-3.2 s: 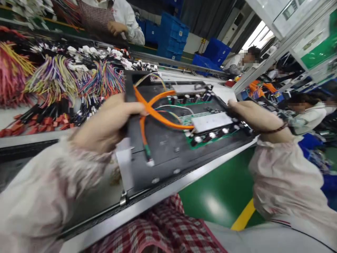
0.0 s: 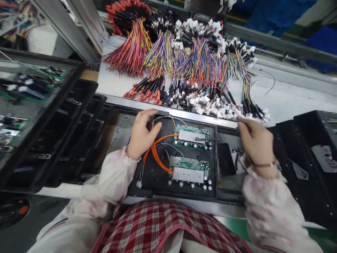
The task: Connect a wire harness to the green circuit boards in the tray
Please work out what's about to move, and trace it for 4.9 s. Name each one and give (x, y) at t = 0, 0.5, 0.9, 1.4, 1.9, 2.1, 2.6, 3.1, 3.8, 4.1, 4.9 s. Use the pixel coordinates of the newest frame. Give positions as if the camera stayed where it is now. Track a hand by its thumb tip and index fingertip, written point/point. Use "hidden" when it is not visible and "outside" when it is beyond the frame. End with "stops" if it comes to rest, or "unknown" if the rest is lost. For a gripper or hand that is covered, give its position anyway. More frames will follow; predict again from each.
multicolored wire harness with white connectors: hidden hidden hidden (174, 114) (178, 120) (179, 120) (181, 128) (177, 128) (170, 123) (166, 119) (163, 116)
left hand: (159, 123)/(159, 113) (164, 121)/(167, 117) (167, 121)/(172, 117) (227, 104)/(238, 101) (188, 124)/(179, 118) (188, 131)/(178, 118) (188, 135)/(181, 125) (187, 135)/(179, 124) (179, 124)/(166, 122) (175, 120)/(160, 118) (174, 115)/(159, 115)
right hand: (237, 125)/(235, 123) (231, 92)/(235, 94) (240, 99)/(240, 97) (222, 120)/(233, 99) (194, 151)/(194, 162) (192, 155)/(191, 166) (188, 126)/(184, 116) (170, 109)/(163, 102) (197, 136)/(196, 137) (196, 134)/(197, 136) (200, 125)/(199, 124)

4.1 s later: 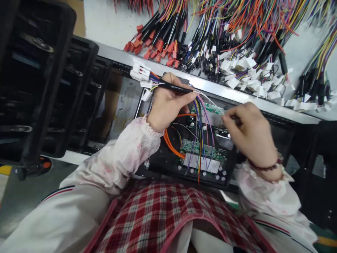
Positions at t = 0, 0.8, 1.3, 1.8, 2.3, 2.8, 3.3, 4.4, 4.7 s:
multicolored wire harness with white connectors: (184, 91) (180, 85) (179, 87) (177, 87) stops
left hand: (200, 95)/(177, 89) (199, 86)/(175, 83) (200, 85)/(176, 85) (196, 84)/(173, 84) (192, 83)/(172, 83) (191, 83)/(169, 82) (189, 84)/(171, 84) stops
right hand: (223, 118)/(223, 121) (231, 106)/(228, 104) (225, 106)/(225, 105) (217, 107)/(216, 107) (214, 108)/(214, 107) (202, 102)/(201, 101) (201, 103)/(200, 103) (207, 104)/(207, 104) (204, 106)/(206, 107)

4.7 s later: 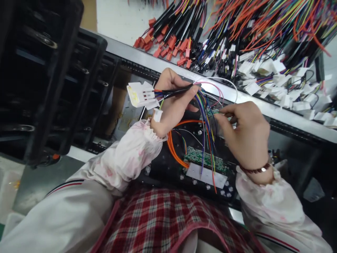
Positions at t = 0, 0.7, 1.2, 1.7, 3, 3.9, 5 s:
left hand: (199, 87)/(180, 87) (213, 89)/(183, 82) (215, 88)/(185, 84) (208, 87)/(183, 86) (209, 83)/(182, 83) (202, 86)/(182, 84) (199, 86)/(182, 86)
right hand: (215, 113)/(218, 114) (252, 121)/(250, 120) (249, 123)/(249, 122) (249, 121)/(250, 121) (253, 127)/(251, 128) (245, 119)/(244, 120) (242, 122)/(239, 122)

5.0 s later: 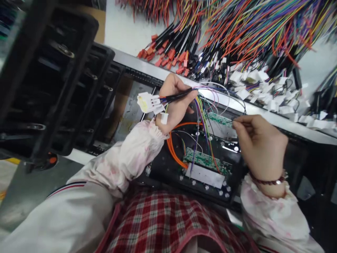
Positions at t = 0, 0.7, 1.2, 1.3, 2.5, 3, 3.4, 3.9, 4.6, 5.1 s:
left hand: (197, 91)/(183, 91) (204, 87)/(181, 92) (202, 89)/(183, 93) (201, 90)/(183, 93) (202, 91)/(183, 92) (202, 90)/(183, 93) (200, 93)/(183, 93) (201, 92)/(184, 91) (210, 89)/(185, 91) (210, 90)/(185, 91)
right hand: (236, 123)/(234, 124) (218, 120)/(214, 123) (216, 125)/(215, 126) (216, 125)/(214, 126) (266, 95)/(264, 84) (265, 110)/(260, 102) (266, 117)/(263, 109) (221, 120)/(220, 122) (216, 113)/(215, 115) (211, 116)/(211, 121)

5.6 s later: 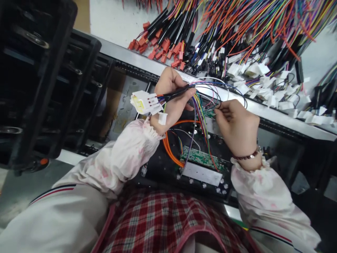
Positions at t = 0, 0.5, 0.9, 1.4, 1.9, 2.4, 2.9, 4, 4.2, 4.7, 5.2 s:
multicolored wire harness with white connectors: (183, 90) (184, 88) (184, 88) (184, 86) (185, 85) (186, 85) (189, 83) (188, 85) (184, 88) stops
right hand: (219, 111)/(218, 109) (218, 113)/(217, 112) (218, 112)/(216, 112) (217, 121)/(218, 122) (236, 115)/(234, 113) (234, 115)/(232, 114) (233, 142)/(230, 142) (235, 119)/(235, 119) (215, 116)/(211, 118) (212, 107)/(209, 109) (213, 108)/(210, 109)

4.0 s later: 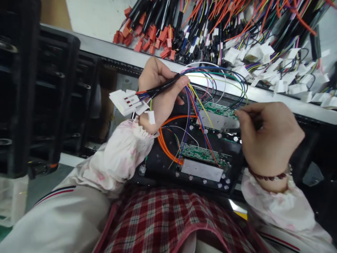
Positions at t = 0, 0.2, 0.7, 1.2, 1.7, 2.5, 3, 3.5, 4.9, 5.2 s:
right hand: (231, 112)/(231, 112) (207, 111)/(205, 113) (205, 102)/(202, 103) (206, 102)/(203, 103) (205, 104)/(202, 105) (262, 121)/(260, 119) (250, 120)/(251, 120) (222, 117)/(224, 121) (223, 105)/(224, 106) (222, 106)/(223, 107)

